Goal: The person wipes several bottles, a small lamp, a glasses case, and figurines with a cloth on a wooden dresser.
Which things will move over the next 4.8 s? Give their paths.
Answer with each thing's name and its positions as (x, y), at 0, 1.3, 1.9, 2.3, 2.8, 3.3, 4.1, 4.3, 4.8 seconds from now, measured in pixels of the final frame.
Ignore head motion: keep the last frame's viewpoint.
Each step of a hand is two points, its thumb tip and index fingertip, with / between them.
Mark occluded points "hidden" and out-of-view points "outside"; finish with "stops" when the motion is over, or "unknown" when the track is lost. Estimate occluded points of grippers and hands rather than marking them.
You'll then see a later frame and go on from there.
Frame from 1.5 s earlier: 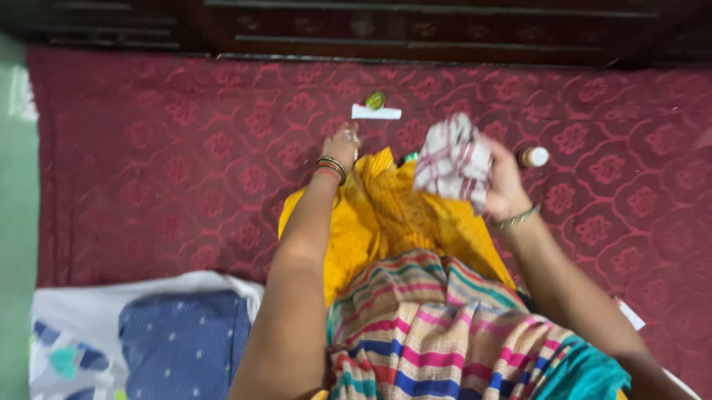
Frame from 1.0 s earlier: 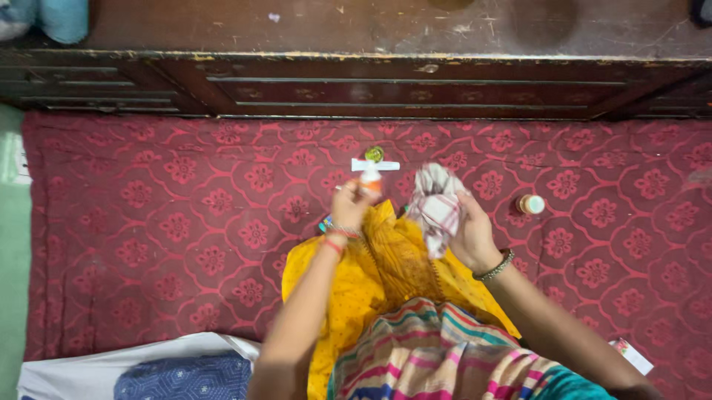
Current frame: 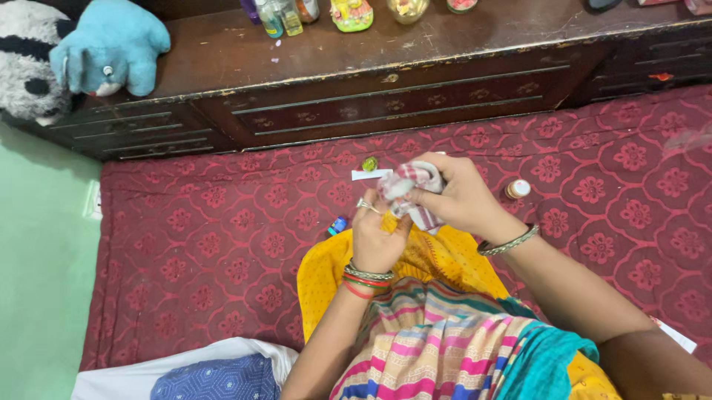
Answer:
white and maroon checked cloth: (412, 189) (480, 161) (505, 162) (592, 78) outside outside (389, 174) (385, 175) (388, 189)
small white bottle with orange label: (397, 200) (396, 184) (460, 160) (558, 59) outside outside stops
blue jar with teal lid: (337, 226) (337, 226) (337, 226) (337, 226) (337, 226) (337, 226) (327, 220) (334, 201) (377, 171)
left hand: (410, 217)/(404, 189) (403, 193)/(392, 169) (458, 171)/(453, 142) (485, 60)/(474, 6) (486, 64)/outside (483, 58)/outside (330, 230)/(322, 224) (346, 212)/(334, 204) (387, 183)/(379, 169)
right hand: (410, 192)/(404, 174) (503, 155)/(497, 134) (484, 152)/(483, 139) (586, 38)/(590, 32) outside outside (409, 156)/(387, 159) (400, 156)/(380, 156) (387, 163)/(380, 170)

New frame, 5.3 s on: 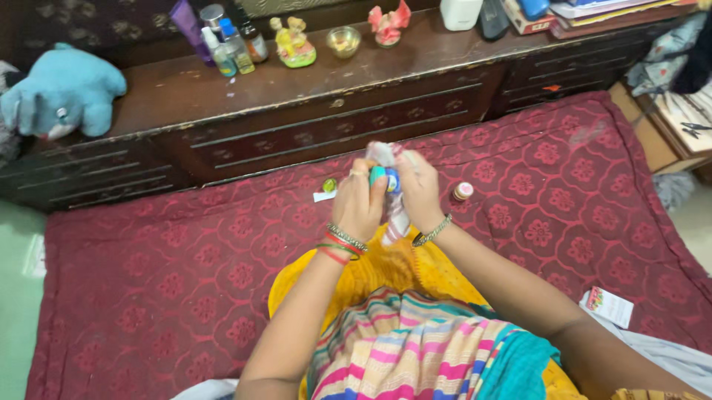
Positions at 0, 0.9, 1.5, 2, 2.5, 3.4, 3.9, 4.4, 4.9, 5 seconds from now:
white and maroon checked cloth: (393, 200) (407, 163) (388, 170) (382, 104) (419, 66) (479, 60) (470, 83) (469, 80) (467, 60) (467, 59)
blue jar with teal lid: (385, 180) (404, 187) (386, 191) (378, 133) (413, 53) (460, 49) (481, 47) (477, 58) (482, 62) (482, 62)
white desk lamp with holder base: (461, 13) (461, 13) (461, 13) (461, 13) (461, 13) (461, 13) (461, 13) (461, 13) (468, 3) (471, 2)
left hand: (377, 179)/(372, 177) (395, 179)/(395, 178) (381, 181)/(377, 179) (375, 110)/(371, 110) (412, 24)/(414, 19) (464, 3)/outside (487, 24)/(485, 5) (475, 34)/(459, 23) (467, 23)/(448, 10) (469, 21)/outside
right hand: (398, 165)/(390, 168) (422, 172)/(425, 161) (399, 178)/(400, 168) (390, 115)/(389, 110) (441, 35)/(429, 35) (507, 42)/(490, 37) (497, 65)/(482, 64) (486, 58)/(477, 59) (478, 38)/(482, 36) (478, 38)/(482, 37)

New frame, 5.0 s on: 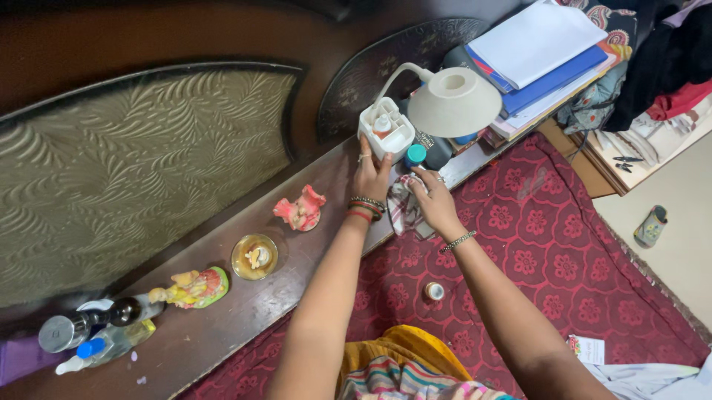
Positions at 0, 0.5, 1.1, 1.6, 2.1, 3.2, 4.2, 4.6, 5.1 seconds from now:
white and maroon checked cloth: (405, 207) (425, 235) (426, 339) outside outside outside (410, 211) (374, 363) outside
small beige jar with white lid: (434, 291) (434, 291) (406, 333) (370, 389) outside outside (391, 190) (394, 196) (394, 196)
small green figurine: (283, 353) (283, 353) (283, 353) (283, 353) (283, 353) (283, 353) (291, 354) (295, 354) (320, 391)
white desk lamp with holder base: (386, 130) (373, 165) stops
left hand: (390, 153)/(357, 130) (374, 260)/(346, 234) outside outside outside outside (294, 385)/(285, 364) (283, 367)/(288, 356) outside
right hand: (411, 182)/(413, 169) (449, 222)/(441, 213) (425, 333)/(424, 318) outside outside outside (397, 194)/(420, 185) (404, 346)/(378, 323) outside

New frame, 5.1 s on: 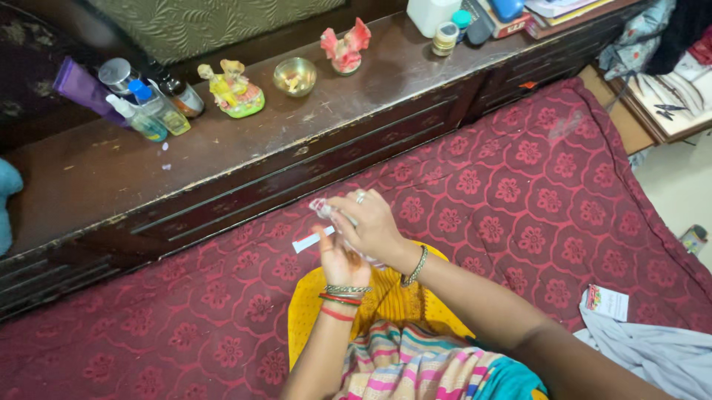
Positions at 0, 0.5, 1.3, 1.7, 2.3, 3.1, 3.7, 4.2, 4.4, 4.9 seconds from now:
white and maroon checked cloth: (338, 222) (402, 209) (386, 148) (365, 102) (338, 111) (343, 108) (331, 234) (394, 260) (411, 240) (393, 239)
small green figurine: (350, 218) (384, 234) (327, 143) (287, 99) (284, 94) (288, 88) stops
white ointment tube: (310, 240) (310, 240) (310, 240) (310, 240) (310, 240) (316, 234) (296, 225) (301, 213) (291, 237) (313, 261)
small brass bowl: (294, 77) (294, 77) (294, 77) (294, 77) (313, 67) (320, 64) stops
left hand: (318, 228)/(347, 206) (371, 229)/(374, 224) (338, 154)/(316, 135) (297, 102)/(271, 87) (288, 102)/(270, 90) (297, 243)/(294, 237) (320, 219)/(321, 226) (266, 208)/(275, 206) (293, 219)/(291, 213) (327, 265)/(324, 254)
right hand: (336, 217)/(332, 205) (414, 175)/(406, 182) (398, 140)/(391, 130) (365, 86)/(364, 72) (319, 92)/(324, 78) (346, 104)/(355, 97) (331, 229)/(324, 209) (397, 244)/(393, 240) (425, 224)/(412, 223) (405, 223)/(396, 227)

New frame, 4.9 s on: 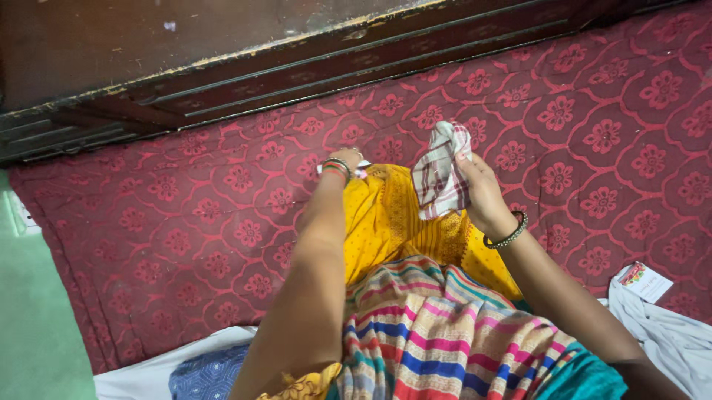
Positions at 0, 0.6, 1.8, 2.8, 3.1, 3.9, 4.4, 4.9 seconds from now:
white and maroon checked cloth: (443, 170) (380, 160) (562, 225) outside outside hidden hidden outside
white ointment tube: (343, 167) (377, 219) (577, 249) outside outside outside outside outside
small bottle with pink cap: (359, 173) hidden (611, 229) outside outside outside outside outside
left hand: (357, 174)/(355, 161) (384, 178)/(391, 164) (592, 238)/(591, 188) outside outside outside outside outside
right hand: (463, 155)/(450, 156) (397, 195)/(393, 169) (604, 180)/(563, 180) outside outside outside outside outside

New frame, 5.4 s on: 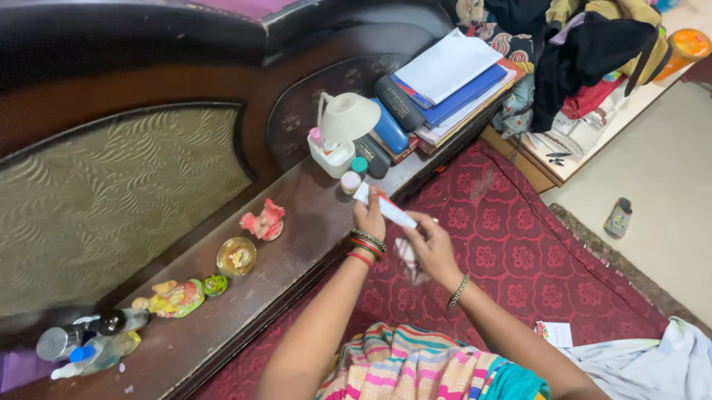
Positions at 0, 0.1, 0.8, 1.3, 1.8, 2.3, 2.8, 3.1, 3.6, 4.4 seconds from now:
white and maroon checked cloth: (409, 256) (419, 241) (437, 177) (444, 325) outside outside outside outside outside outside
white ointment tube: (385, 207) (397, 190) (438, 139) hidden hidden hidden hidden hidden hidden hidden
white card box with floral print: (554, 333) (554, 333) (554, 333) (554, 333) (606, 392) (598, 390) (445, 383) (437, 398) (394, 399) (366, 392)
left hand: (371, 188)/(382, 191) (381, 187)/(387, 181) (401, 235)/(392, 202) (420, 261)/(414, 222) (409, 380)/(397, 343) outside/(376, 389) outside/(466, 379) outside/(468, 395) outside outside
right hand: (409, 228)/(408, 214) (420, 208)/(420, 195) (432, 153)/(450, 135) (459, 295)/(452, 299) (589, 383)/(624, 388) outside/(639, 399) outside/(479, 384) outside outside outside

